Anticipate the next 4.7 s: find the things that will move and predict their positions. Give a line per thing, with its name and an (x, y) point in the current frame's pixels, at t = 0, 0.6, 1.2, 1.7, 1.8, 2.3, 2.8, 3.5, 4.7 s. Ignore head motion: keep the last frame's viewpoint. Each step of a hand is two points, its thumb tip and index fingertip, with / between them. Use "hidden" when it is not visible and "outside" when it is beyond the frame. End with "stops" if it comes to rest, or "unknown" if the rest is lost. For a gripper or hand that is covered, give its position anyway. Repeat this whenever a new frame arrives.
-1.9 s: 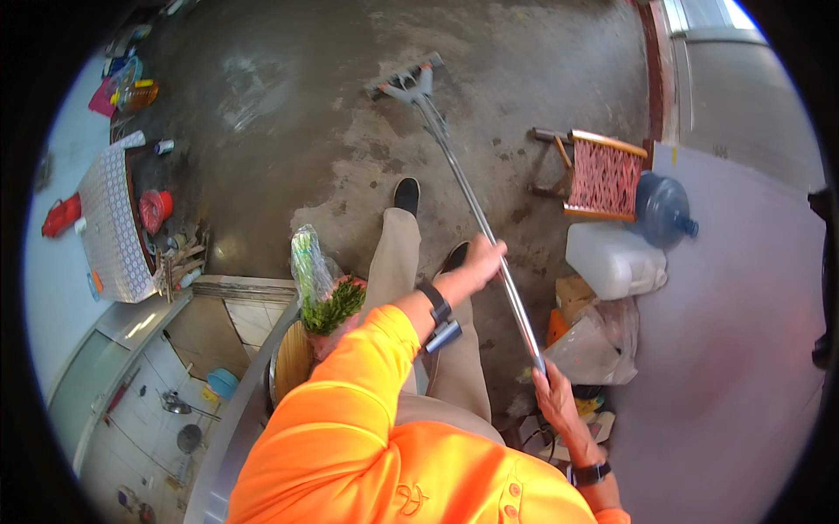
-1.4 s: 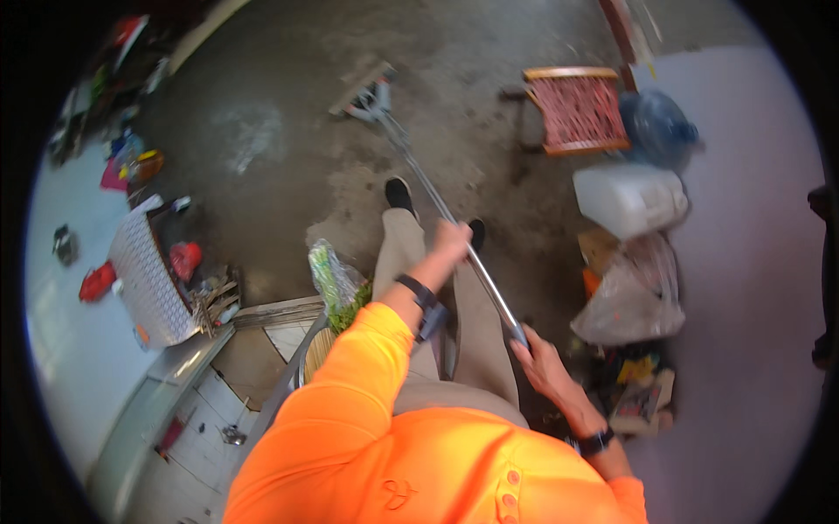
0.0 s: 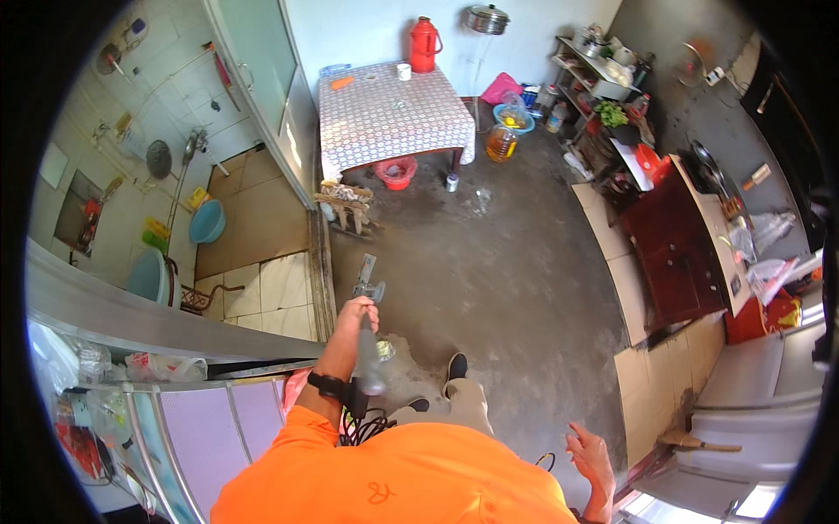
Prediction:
gray sponge mop with metal handle: (366, 318) (290, 297) (254, 232) (224, 171) (219, 168) (193, 147) (201, 127) (188, 130) (209, 141)
left hand: (368, 302)/(363, 306) (289, 283)/(294, 291) (252, 224)/(254, 231) (224, 167)/(232, 164) (217, 162)/(223, 160) (196, 144)/(194, 147) (202, 124)/(206, 123) (189, 129)/(190, 131) (213, 141)/(210, 142)
right hand: (568, 439)/(571, 425) (508, 210)/(500, 196) (546, 214)/(551, 218) (338, 138)/(332, 140) (307, 145)/(304, 148) (223, 137)/(222, 135) (216, 62)/(222, 55) (223, 47)/(216, 42) (179, 131)/(190, 130)

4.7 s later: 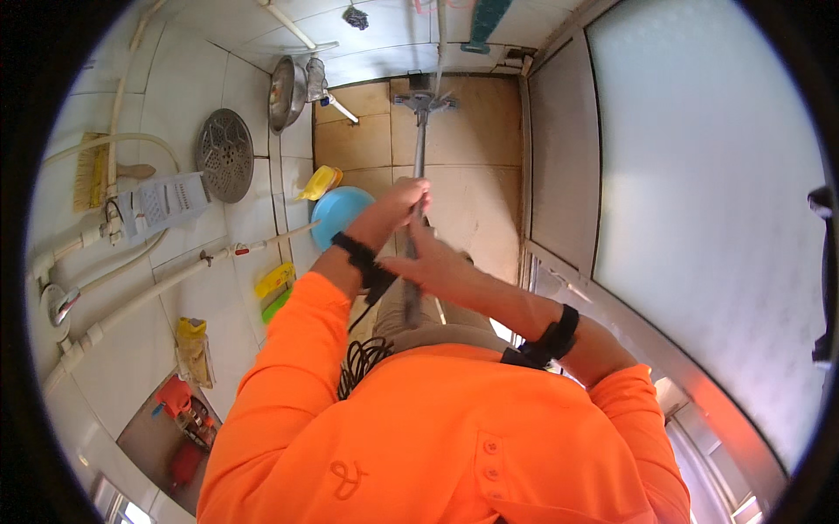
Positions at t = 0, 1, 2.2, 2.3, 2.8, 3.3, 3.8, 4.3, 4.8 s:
gray sponge mop with metal handle: (418, 183) (466, 222) (476, 219) (475, 217) (474, 221) (472, 219) (494, 226) (488, 210) (468, 216)
left hand: (429, 185)/(427, 192) (477, 235)/(475, 243) (482, 225)/(478, 235) (481, 223)/(479, 232) (481, 242)/(478, 250) (478, 235)/(473, 247) (513, 250)/(509, 259) (501, 226)/(500, 237) (486, 227)/(486, 237)
right hand: (398, 257)/(409, 218) (489, 318)/(492, 288) (512, 328)/(502, 320) (514, 328)/(503, 319) (524, 350)/(508, 341) (521, 345)/(503, 340) (525, 372)/(531, 355) (528, 353)/(537, 326) (505, 358)/(517, 332)

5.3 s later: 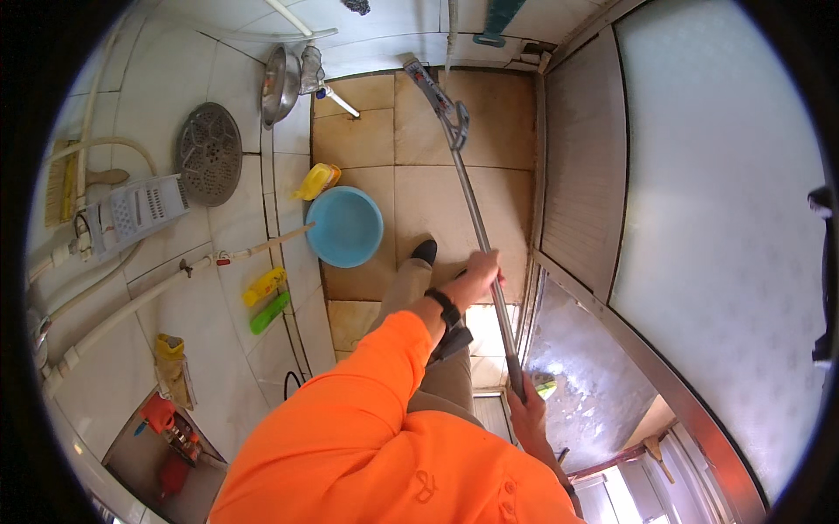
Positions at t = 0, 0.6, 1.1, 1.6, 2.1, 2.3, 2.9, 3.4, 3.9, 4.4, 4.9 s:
gray sponge mop with metal handle: (481, 232) (486, 226) (483, 222) (487, 209) (488, 208) (501, 218) (484, 211) (482, 216) (486, 228) (492, 237) (483, 240)
left hand: (500, 247)/(498, 261) (505, 249)/(500, 258) (505, 243)/(497, 251) (505, 237)/(506, 246) (511, 228)/(512, 239) (527, 239)/(525, 247) (494, 200)/(494, 218) (505, 246)/(500, 253) (468, 180)/(442, 186) (436, 93)/(416, 101) (428, 119)/(411, 128)
right hand: (516, 394)/(527, 373) (537, 387)/(519, 377) (533, 369)/(510, 366) (542, 362)/(518, 359) (544, 364)/(524, 363) (557, 392)/(546, 385) (534, 383)/(545, 349) (526, 392)/(539, 367) (508, 330)/(513, 333) (517, 411)/(526, 408) (486, 374)/(497, 370)

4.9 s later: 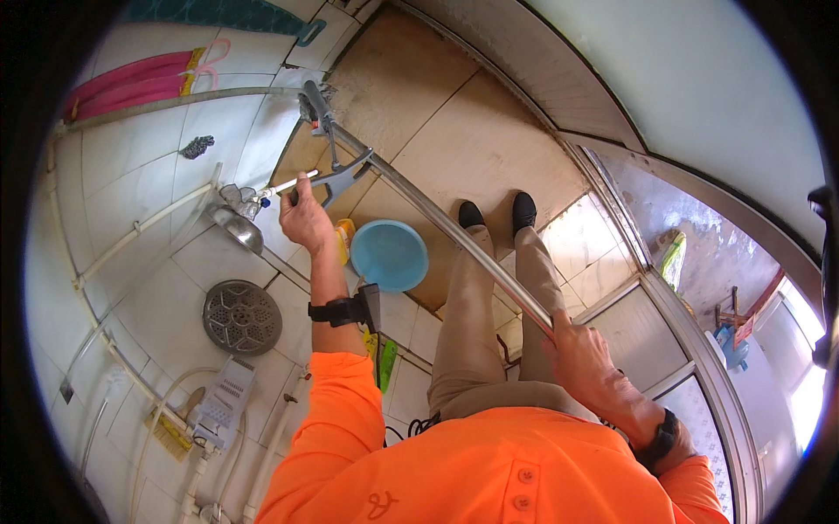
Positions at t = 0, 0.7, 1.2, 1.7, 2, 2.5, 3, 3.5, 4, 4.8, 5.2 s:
gray sponge mop with metal handle: (439, 220) (438, 216) (440, 191) (457, 197) (447, 191) (422, 169) (462, 205) (418, 205) (470, 205) (440, 173) (501, 174)
left hand: (303, 174)/(307, 187) (288, 145)/(284, 156) (416, 148)/(436, 159) (478, 181)/(481, 191) (484, 182)/(483, 191) (482, 165)/(486, 171) (503, 202)/(511, 213) (452, 190)/(461, 199) (512, 203)/(514, 209) (499, 182)/(496, 189) (560, 194)/(555, 201)
right hand: (548, 343)/(560, 330) (565, 340)/(571, 330) (545, 339)/(550, 338) (573, 324)/(568, 305) (547, 312)/(539, 303) (523, 278)/(521, 281) (583, 322)/(581, 317) (522, 288)/(519, 282) (584, 315)/(579, 304) (555, 279)/(553, 247) (622, 311)/(624, 276)

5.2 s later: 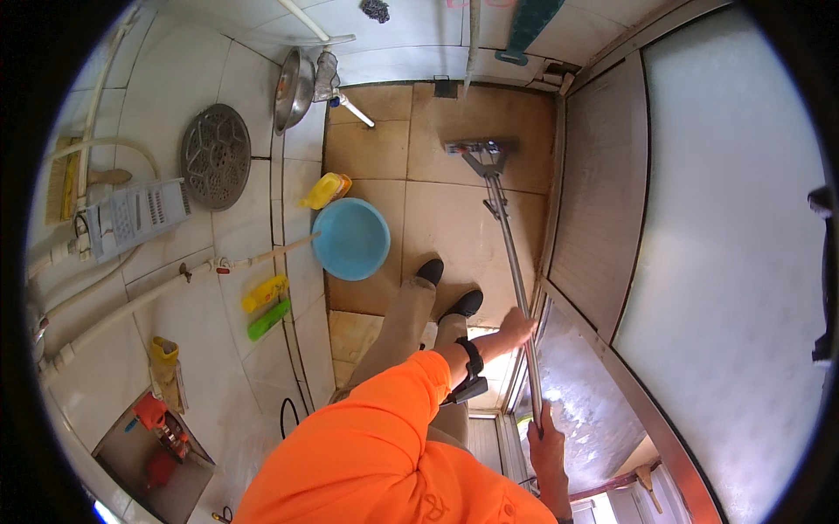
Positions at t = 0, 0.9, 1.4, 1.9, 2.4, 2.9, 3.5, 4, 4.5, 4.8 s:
gray sponge mop with metal handle: (516, 278) (482, 249) (503, 326) (505, 321) (507, 293) (519, 334) (503, 365) (486, 350) (491, 294) (490, 283)
left hand: (532, 321)/(522, 322) (495, 89)/(455, 79) outside outside outside (467, 158)/(444, 156) (450, 167)/(418, 179) (379, 138)/(380, 149) (370, 149)/(372, 155) (375, 152)/(379, 158)
right hand: (530, 422)/(544, 401) (502, 387)/(500, 373) (484, 383)/(488, 373) (486, 368)/(493, 370) (504, 365)/(511, 364) outside outside outside (518, 473)/(517, 475) (509, 462)/(511, 464)

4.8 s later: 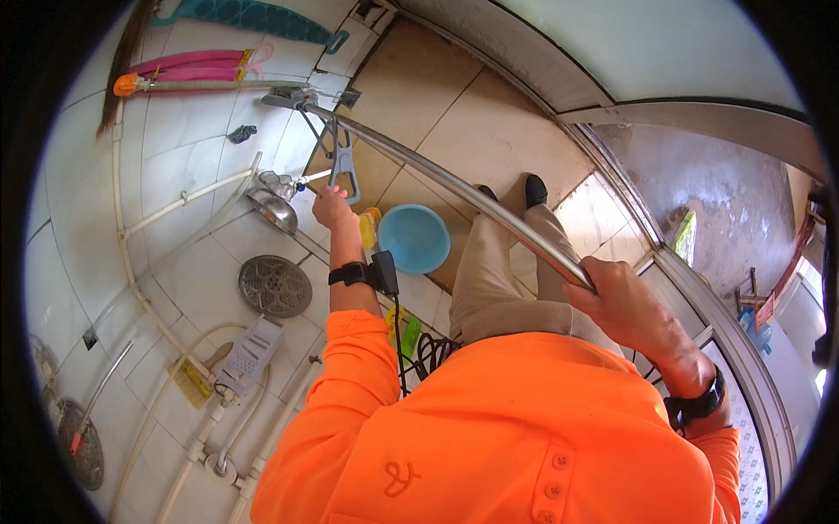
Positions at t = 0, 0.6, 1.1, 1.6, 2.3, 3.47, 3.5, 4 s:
gray sponge mop with metal handle: (437, 173) (430, 173) (447, 185) (450, 200) (431, 196) (552, 175) (553, 178) (539, 203)
left hand: (324, 189)/(334, 188) (319, 187)/(329, 188) (313, 189)/(322, 194) (309, 192)/(322, 197) (281, 160)/(295, 173) (400, 151)/(401, 148) (402, 153)/(403, 150) (434, 156)/(411, 143)
right hand: (572, 289)/(588, 290) (568, 291)/(587, 290) (607, 322)/(623, 322) (649, 384)/(670, 377) (678, 361)/(686, 359) (739, 326)/(743, 318) (734, 328)/(739, 317) (634, 328)/(650, 322)

